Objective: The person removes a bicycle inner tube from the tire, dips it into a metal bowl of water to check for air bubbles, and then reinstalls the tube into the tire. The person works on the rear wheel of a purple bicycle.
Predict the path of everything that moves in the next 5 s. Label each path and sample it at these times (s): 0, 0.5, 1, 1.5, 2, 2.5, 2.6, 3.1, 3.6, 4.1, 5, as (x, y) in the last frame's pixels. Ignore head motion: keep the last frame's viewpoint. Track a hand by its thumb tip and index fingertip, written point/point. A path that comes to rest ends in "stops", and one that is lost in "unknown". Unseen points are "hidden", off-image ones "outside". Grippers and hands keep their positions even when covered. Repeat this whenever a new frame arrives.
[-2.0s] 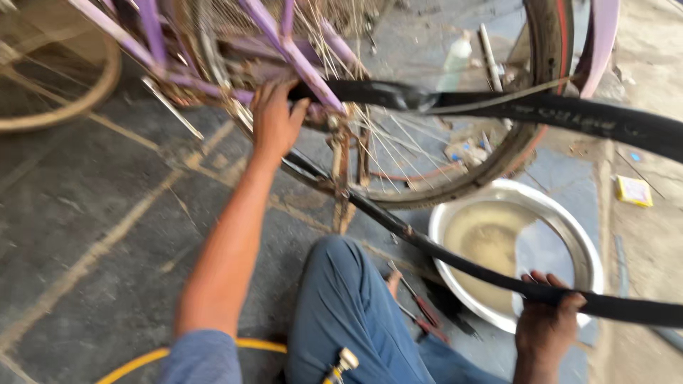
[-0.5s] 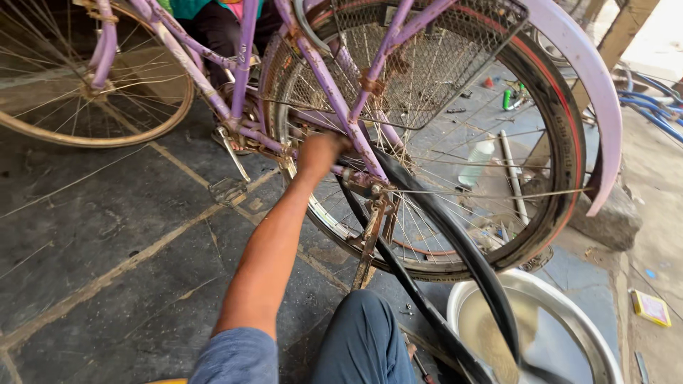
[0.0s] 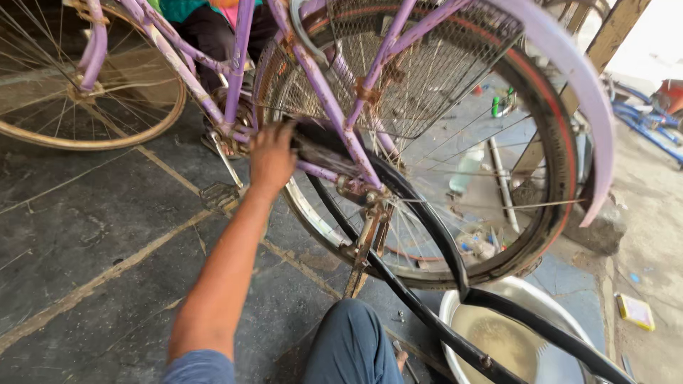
black bicycle inner tube: (443, 240) (458, 277) (472, 274) (466, 215) (467, 202) (455, 214) (451, 219) (447, 239) stops
left hand: (296, 151)/(286, 121) (306, 154)/(294, 127) (312, 150)/(306, 129) (289, 209)/(297, 218) (528, 306)/(503, 264) (503, 299)/(496, 275) (493, 298)/(490, 281) (414, 301)/(409, 292) (421, 302)/(416, 293) (432, 311)/(425, 296) (432, 316)/(431, 291)

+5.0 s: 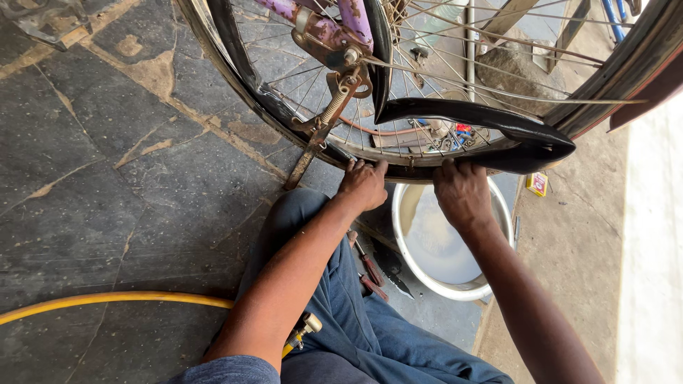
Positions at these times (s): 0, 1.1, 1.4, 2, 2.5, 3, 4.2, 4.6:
black bicycle inner tube: (416, 108) (422, 110) (415, 118) (410, 119) (402, 120) (400, 110) (410, 124) (409, 125)
left hand: (379, 188)/(380, 163) (394, 167)/(402, 180) (392, 173)/(397, 181) (370, 165)/(374, 174) (379, 143)/(387, 149) (376, 152)/(388, 156) (380, 157)/(390, 158) (378, 162)/(387, 163)
right hand: (444, 177)/(446, 173) (405, 211)/(407, 195) (399, 209)/(400, 193) (374, 207)/(374, 186) (365, 194)/(368, 170) (363, 182)/(373, 165) (370, 193)/(383, 167) (375, 203)/(379, 181)

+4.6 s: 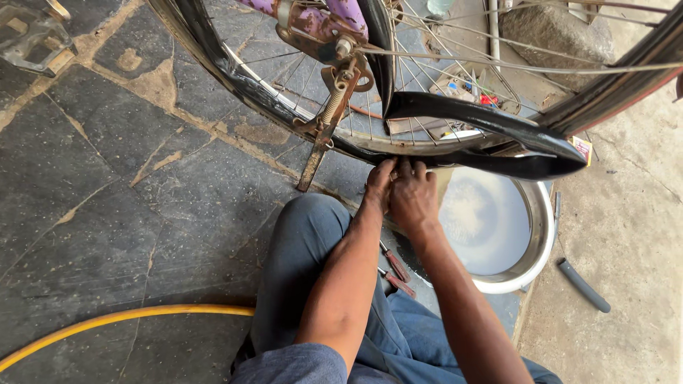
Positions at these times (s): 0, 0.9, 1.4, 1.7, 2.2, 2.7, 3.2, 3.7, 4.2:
black bicycle inner tube: (427, 105) (432, 109) (432, 104) (432, 105) (437, 104) (438, 112) (437, 118) (441, 110) (442, 113)
right hand: (396, 195)/(398, 170) (398, 198)/(399, 169) (401, 203)/(400, 184) (401, 174)/(405, 161) (421, 147)/(401, 165) (423, 148)/(399, 155) (412, 163)/(404, 168) (419, 150)/(406, 166) (430, 153)/(416, 169)

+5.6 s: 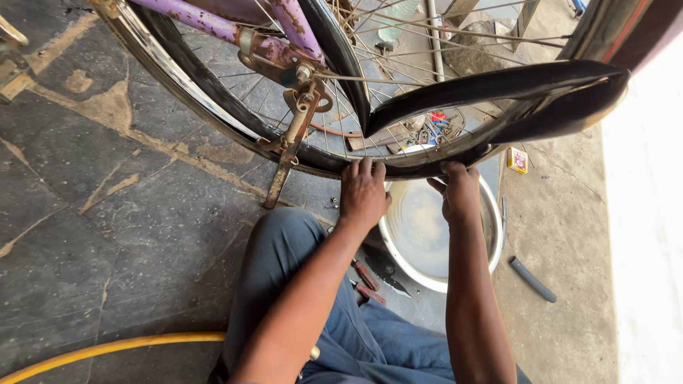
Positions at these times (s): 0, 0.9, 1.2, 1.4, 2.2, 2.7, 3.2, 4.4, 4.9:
black bicycle inner tube: (411, 103) (406, 90) (400, 97) (399, 97) (398, 92) (399, 95) (402, 88) (397, 104) (390, 114)
left hand: (389, 197)/(378, 163) (347, 177)/(340, 154) (337, 178)/(333, 160) (336, 186)/(331, 169) (352, 193)/(352, 167) (361, 198)/(350, 176) (371, 178)/(364, 164) (402, 155)/(403, 123) (404, 176)/(402, 141)
right hand: (447, 164)/(444, 156) (441, 155)/(440, 147) (442, 162)/(443, 154) (438, 161)/(438, 154) (436, 161)/(438, 151) (435, 164)/(437, 154) (432, 160)/(435, 152) (414, 163)/(410, 156) (336, 223)/(340, 215)

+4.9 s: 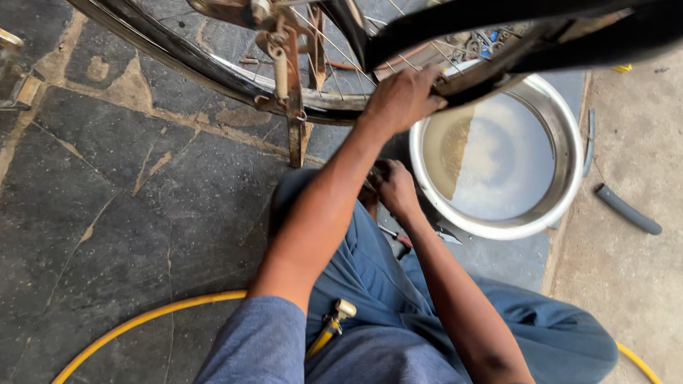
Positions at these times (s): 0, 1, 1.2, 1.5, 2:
black bicycle inner tube: (411, 30) (416, 29) (423, 20) (414, 10) (414, 10)
small metal valve nut: hidden hidden hidden (439, 189) (425, 170)
left hand: (443, 105)/(438, 61) (443, 96)/(438, 52) (437, 103)/(431, 60) (443, 201)/(445, 180) (434, 173)/(433, 166)
right hand: (369, 171)/(375, 161) (353, 145)/(362, 140) (365, 153)/(371, 152) (445, 188)/(433, 181) (445, 204)/(432, 200)

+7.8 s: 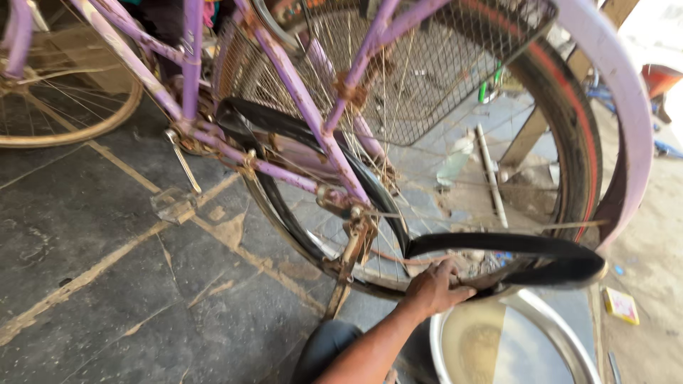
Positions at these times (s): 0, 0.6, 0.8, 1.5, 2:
round metal bowl: (512, 350) (512, 350) (512, 350) (522, 365) (537, 357)
left hand: (476, 289)/(459, 266) (458, 298)/(461, 284) (457, 300)/(456, 283) stops
right hand: (410, 362)/(411, 377) outside outside outside outside

